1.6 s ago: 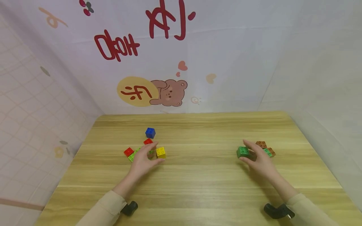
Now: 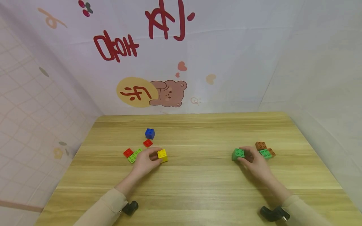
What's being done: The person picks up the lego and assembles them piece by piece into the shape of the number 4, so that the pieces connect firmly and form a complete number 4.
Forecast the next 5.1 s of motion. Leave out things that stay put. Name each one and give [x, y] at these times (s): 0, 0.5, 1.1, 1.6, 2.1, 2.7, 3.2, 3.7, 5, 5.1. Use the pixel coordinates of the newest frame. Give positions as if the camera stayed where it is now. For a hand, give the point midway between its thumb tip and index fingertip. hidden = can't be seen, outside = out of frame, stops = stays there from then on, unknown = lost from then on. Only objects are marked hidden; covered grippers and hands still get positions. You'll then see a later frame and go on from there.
yellow square brick: [162, 155] [164, 155] [172, 154] [177, 154] [185, 153] [191, 147] [195, 146] stops
green square brick: [238, 154] [226, 156] [207, 156] [200, 156] [198, 153] [198, 153] [197, 155] stops
left hand: [162, 156] [163, 156] [171, 155] [177, 155] [184, 152] [190, 147] [194, 146] stops
right hand: [241, 154] [228, 155] [208, 156] [200, 155] stops

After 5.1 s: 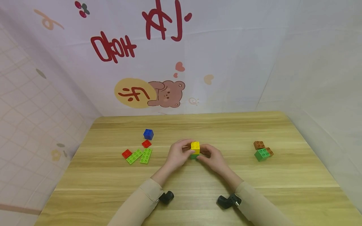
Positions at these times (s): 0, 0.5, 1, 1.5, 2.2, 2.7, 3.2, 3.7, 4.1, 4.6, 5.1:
left hand: [195, 147] [195, 147] [195, 148] [195, 148] [195, 148] [191, 146] [178, 152] [166, 152] [160, 153] [151, 151] [143, 152]

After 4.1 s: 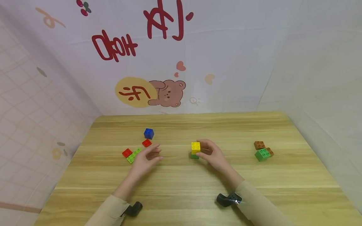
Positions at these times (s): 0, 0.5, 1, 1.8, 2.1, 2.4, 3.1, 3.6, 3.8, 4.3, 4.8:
lime green 2x4 plate: [133, 156] [133, 156] [133, 156] [133, 156] [135, 154] [135, 154] [136, 152] [139, 151] [143, 151] [159, 150] [176, 149]
left hand: [161, 152] [151, 150] [143, 151] [136, 153] [137, 154] [137, 154] [137, 152] [141, 150] [146, 150] [163, 150] [181, 150]

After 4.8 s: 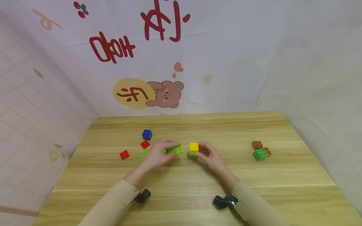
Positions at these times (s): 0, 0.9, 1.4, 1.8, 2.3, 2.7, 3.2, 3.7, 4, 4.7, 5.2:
lime green 2x4 plate: [174, 149] [189, 144] stops
left hand: [179, 150] [193, 144] [195, 145] [195, 145] [195, 145] [195, 145] [195, 146] [195, 146] [196, 146] [195, 145] [190, 144]

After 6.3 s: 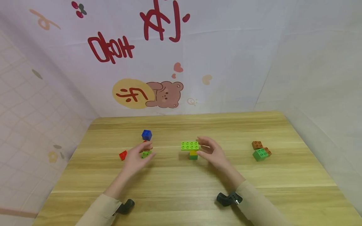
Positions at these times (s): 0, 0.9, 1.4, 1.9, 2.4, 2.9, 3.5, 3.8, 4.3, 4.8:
lime green 2x4 plate: [145, 154] [145, 154] [145, 156] [145, 156] [145, 158] [146, 159] [155, 155] [161, 151] [174, 146] [179, 144]
left hand: [154, 150] [147, 155] [146, 156] [146, 156] [147, 158] [149, 159] [158, 156] [166, 151] [178, 146] [184, 145]

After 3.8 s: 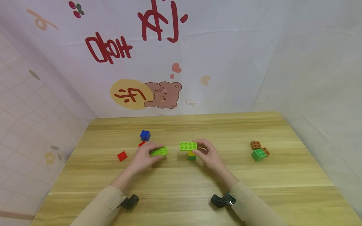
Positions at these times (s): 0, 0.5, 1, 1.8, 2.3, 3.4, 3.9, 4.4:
lime green 2x4 plate: [159, 152] [172, 146] [177, 145] stops
left hand: [164, 152] [176, 146] [182, 145] stops

